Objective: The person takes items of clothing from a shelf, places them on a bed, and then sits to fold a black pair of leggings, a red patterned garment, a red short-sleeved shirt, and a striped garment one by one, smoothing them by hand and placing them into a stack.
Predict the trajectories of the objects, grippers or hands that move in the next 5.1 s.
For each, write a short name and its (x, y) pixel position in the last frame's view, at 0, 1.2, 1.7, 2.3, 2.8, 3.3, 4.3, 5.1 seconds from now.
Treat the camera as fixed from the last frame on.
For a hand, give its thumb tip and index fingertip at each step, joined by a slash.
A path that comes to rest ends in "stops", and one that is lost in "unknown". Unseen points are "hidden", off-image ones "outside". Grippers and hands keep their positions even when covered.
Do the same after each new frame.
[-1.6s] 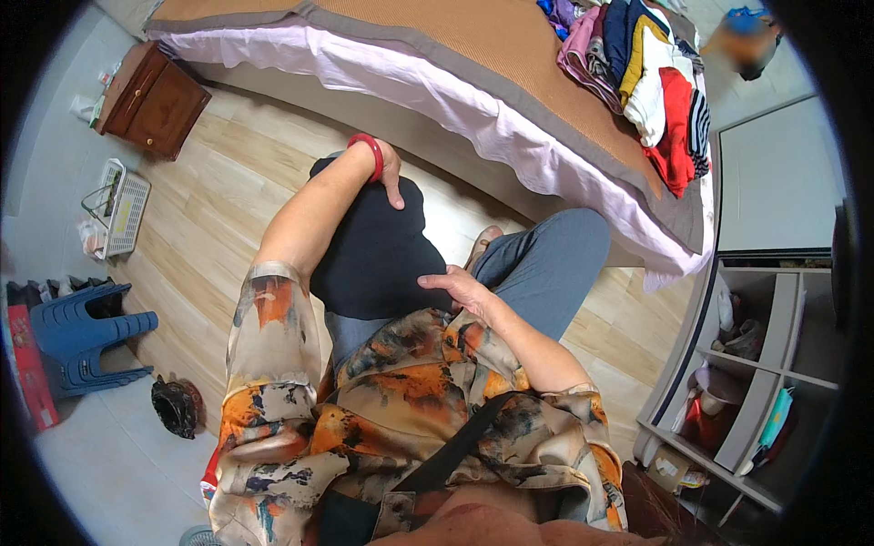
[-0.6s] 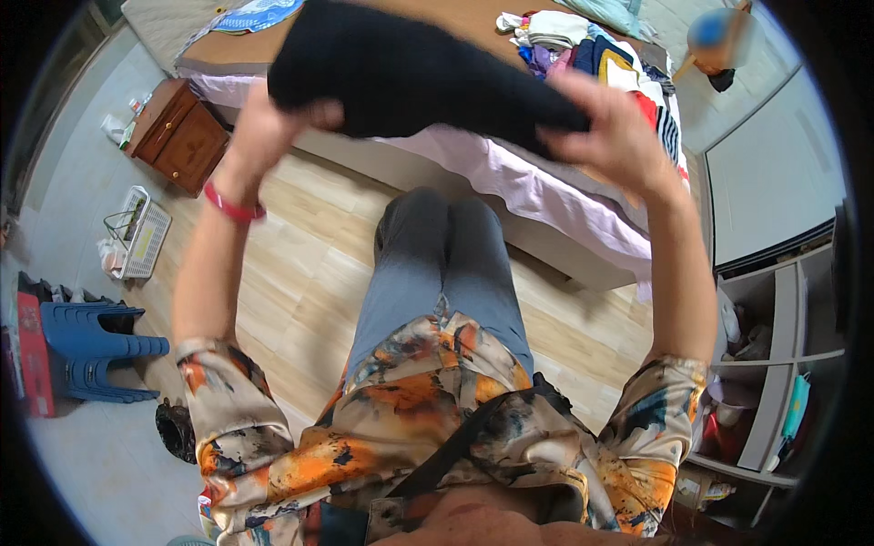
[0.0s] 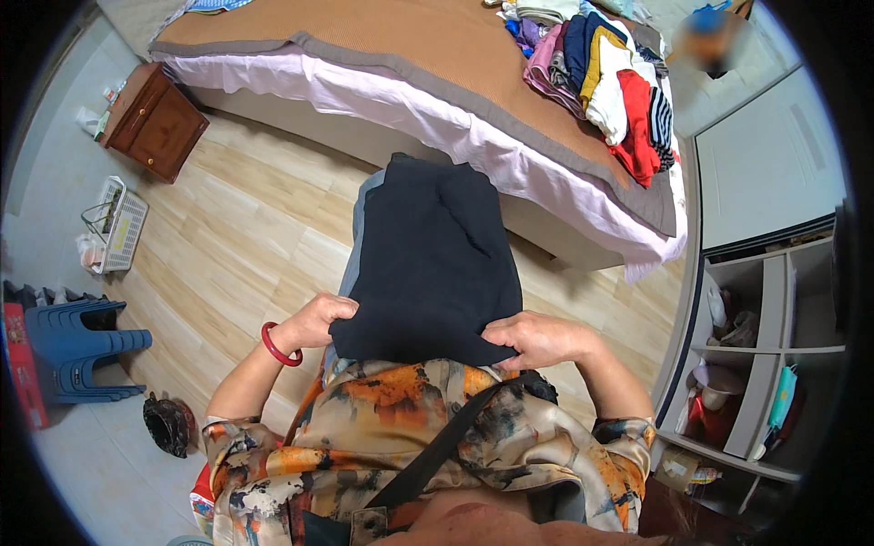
black leggings: (429, 262) (433, 222) (438, 194) (454, 58) stops
left hand: (363, 333)/(366, 327) (419, 250)/(431, 250) (381, 161)/(401, 159) (379, 51)/(377, 48) (359, 190)/(356, 177) (331, 198)/(328, 189) (314, 202)/(313, 196) (309, 203)/(309, 198)
right hand: (500, 367)/(489, 346) (486, 213)/(481, 205) (497, 176)/(488, 171) (442, 112)/(434, 116) (427, 215)/(428, 222) (456, 169)/(451, 167) (410, 106)/(420, 66) (607, 117)/(624, 103)

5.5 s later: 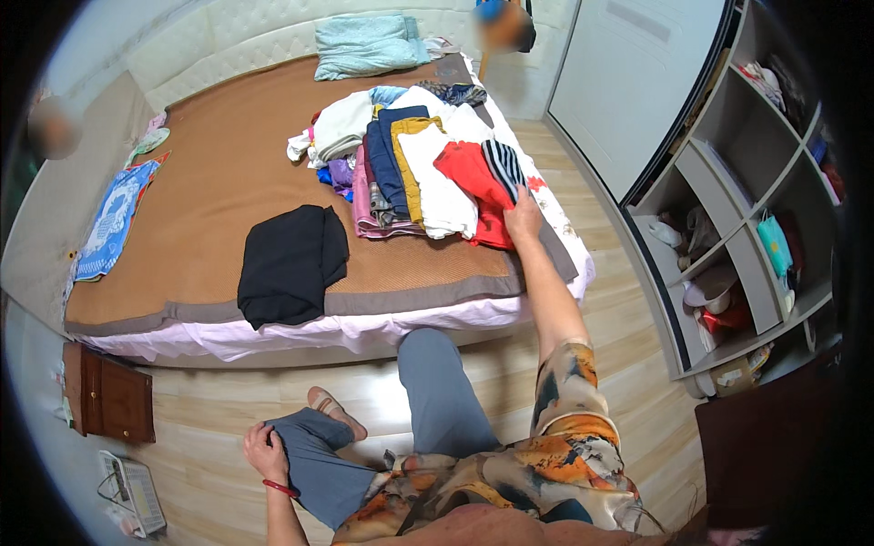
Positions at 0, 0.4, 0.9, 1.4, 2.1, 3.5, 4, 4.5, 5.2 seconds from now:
red patterned pants: hidden (458, 207) (484, 209) (445, 313) (397, 421) (289, 432) (231, 386) (226, 396) (254, 410)
plain red shirt: (478, 191) (507, 195) (503, 258) stops
black and white striped garment: (504, 167) (493, 252) hidden hidden hidden hidden hidden hidden hidden
left hand: (273, 434)/(270, 430) (267, 439)/(266, 434) (264, 441)/(262, 436) (334, 403)/(332, 394) (392, 437)/(390, 415) (136, 394)/(142, 385) (61, 322)/(71, 324) (37, 327)/(43, 321) (106, 379)/(112, 377)
right hand: (506, 209)/(520, 185) (527, 217)/(522, 213) (514, 229)/(514, 207) (477, 278)/(440, 276) (420, 406)/(403, 384) (316, 299)/(293, 299) (300, 191)/(310, 172) (227, 201)/(261, 161) (266, 270)/(267, 235)

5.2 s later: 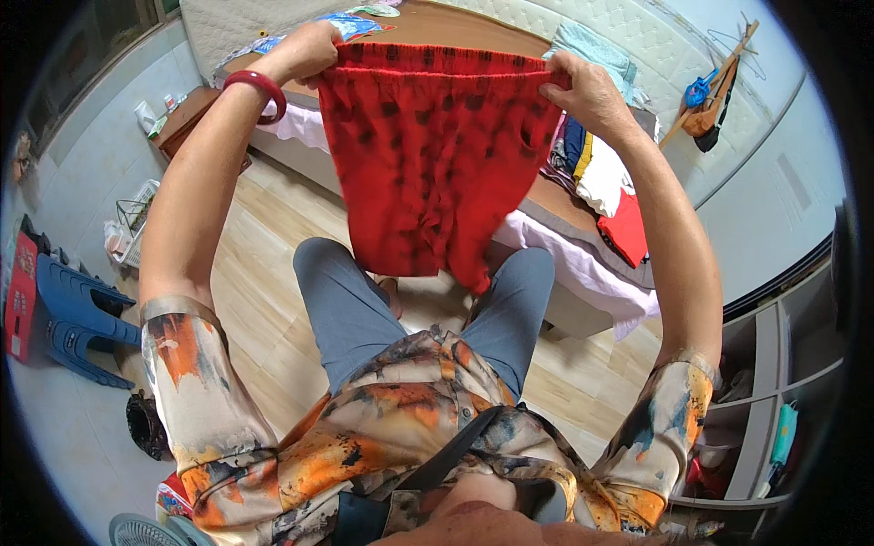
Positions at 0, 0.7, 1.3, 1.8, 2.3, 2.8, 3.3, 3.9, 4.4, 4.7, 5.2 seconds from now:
red patterned pants: (434, 157) (450, 187) (476, 173) (504, 171) (504, 166) (512, 164) (514, 168) (478, 146) (379, 74) (415, 122) (473, 294)
left hand: (335, 59)/(336, 65) (363, 47)/(373, 50) (372, 115)/(388, 122) (394, 248)/(415, 262) (405, 256)/(418, 268) (414, 259)/(429, 270) (407, 263)/(418, 272) (329, 128)/(338, 126) (159, 70)/(167, 69) (179, 43)/(186, 45) (454, 179)/(450, 175)
right hand: (545, 84)/(551, 76) (566, 129)/(543, 111) (563, 46)/(547, 40) (590, 33)/(575, 32) (599, 42)/(582, 30) (602, 39)/(584, 28) (607, 42)/(588, 29) (642, 1)/outside outside (685, 28)/(650, 5) (624, 343)/(627, 342)

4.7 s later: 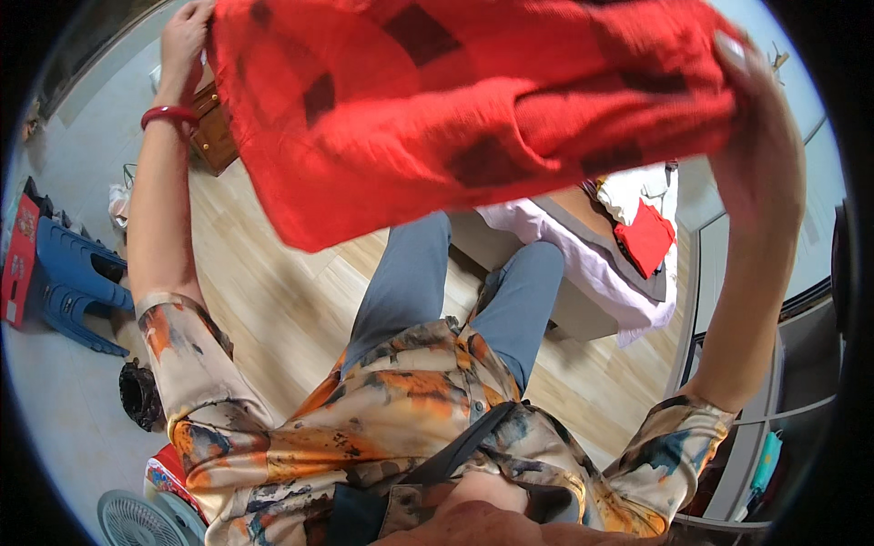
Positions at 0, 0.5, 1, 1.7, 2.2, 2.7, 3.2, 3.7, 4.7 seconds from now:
red patterned pants: (457, 109) (488, 288) (468, 290) (476, 285) (455, 282) (477, 286) (473, 284) (479, 293) (478, 211)
left hand: (208, 7)/(214, 9) (479, 170)/(474, 166) (350, 295)/(357, 323) (381, 287)/(390, 299) (336, 266)/(340, 267) (374, 300)/(376, 290) (356, 290)/(358, 285) (378, 291)/(390, 306) (327, 122)/(325, 126)
right hand: (740, 63)/(707, 32) (629, 352)/(633, 352) (589, 374)/(585, 372) (591, 377)/(586, 376) (597, 374)/(593, 373) (596, 377)/(590, 375) (603, 379)/(597, 376) (595, 381)/(589, 379) (682, 280)/(674, 270)

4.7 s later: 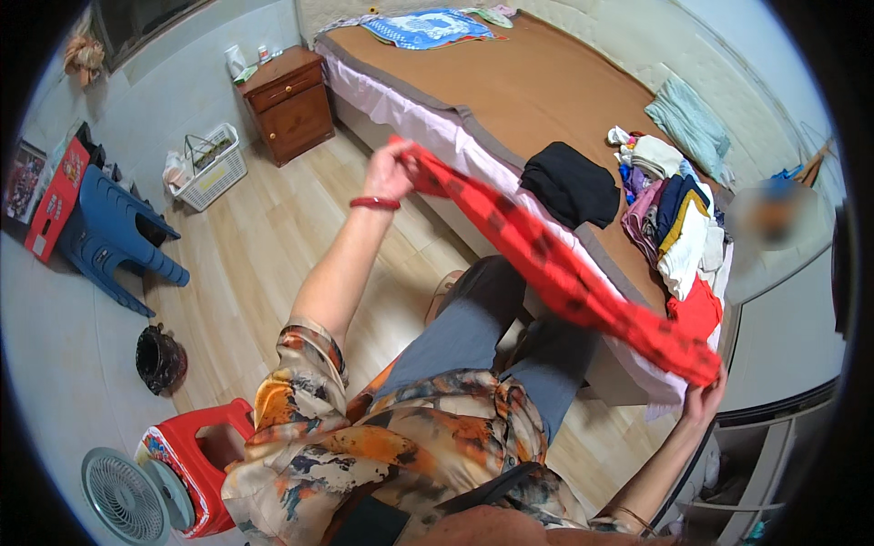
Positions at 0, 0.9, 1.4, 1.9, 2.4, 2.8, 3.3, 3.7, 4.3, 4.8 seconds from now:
red patterned pants: (549, 266) (511, 316) (532, 322) (522, 325) (519, 331) (526, 327) (519, 325) (510, 326) (545, 152) (516, 321)
left hand: (409, 140)/(406, 143) (315, 217)/(320, 208) (552, 386)/(581, 363) (457, 290)/(450, 285) (462, 316)/(463, 314) (491, 243)/(486, 248) (477, 300)/(470, 304) (477, 325)/(473, 315) (482, 83)/(481, 79) (558, 402)/(572, 393)
right hand: (721, 364)/(715, 353) (597, 393)/(599, 390) (584, 389)/(587, 383) (592, 357)/(587, 359) (586, 350)/(586, 354) (592, 368)/(601, 353) (565, 299)/(571, 288) (512, 264)/(499, 257) (647, 90)/(653, 102) (624, 323)/(620, 316)

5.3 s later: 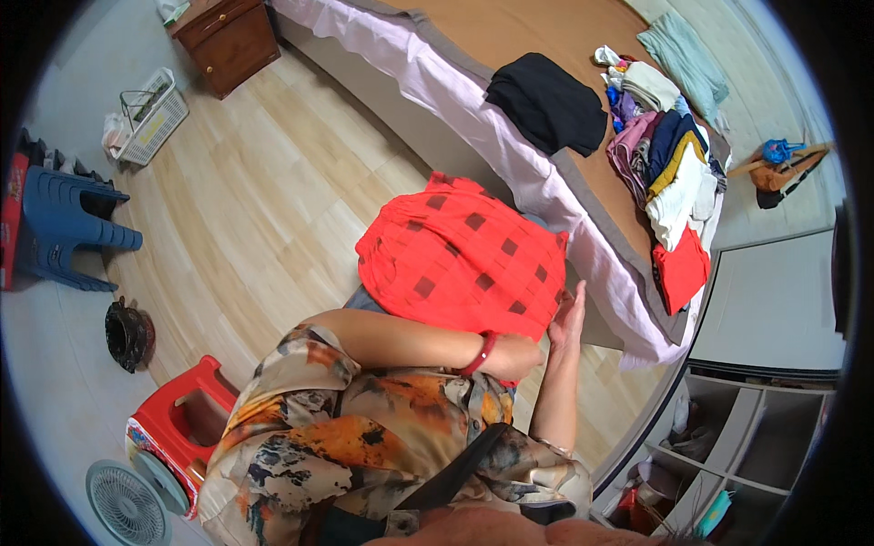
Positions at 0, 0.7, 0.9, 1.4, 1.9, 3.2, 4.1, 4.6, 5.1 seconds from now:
red patterned pants: (464, 262) (472, 273) (464, 270) (462, 270) (487, 267) (483, 267) (469, 258) (478, 259) (491, 256)
left hand: (527, 367)/(531, 363) (383, 216)/(404, 226) (384, 218)/(394, 218) (429, 205)/(428, 197) (431, 210)/(432, 208) (409, 201)/(421, 203) (391, 222)/(405, 210) (380, 233)/(398, 232) (401, 236)/(407, 233)
right hand: (575, 280)/(557, 276) (571, 292)/(583, 284) (583, 277)/(594, 267) (479, 219)/(463, 191) (550, 205)/(555, 190) (526, 346)/(525, 343) (507, 317)/(520, 297) (391, 297)/(396, 250) (409, 233)/(412, 210)

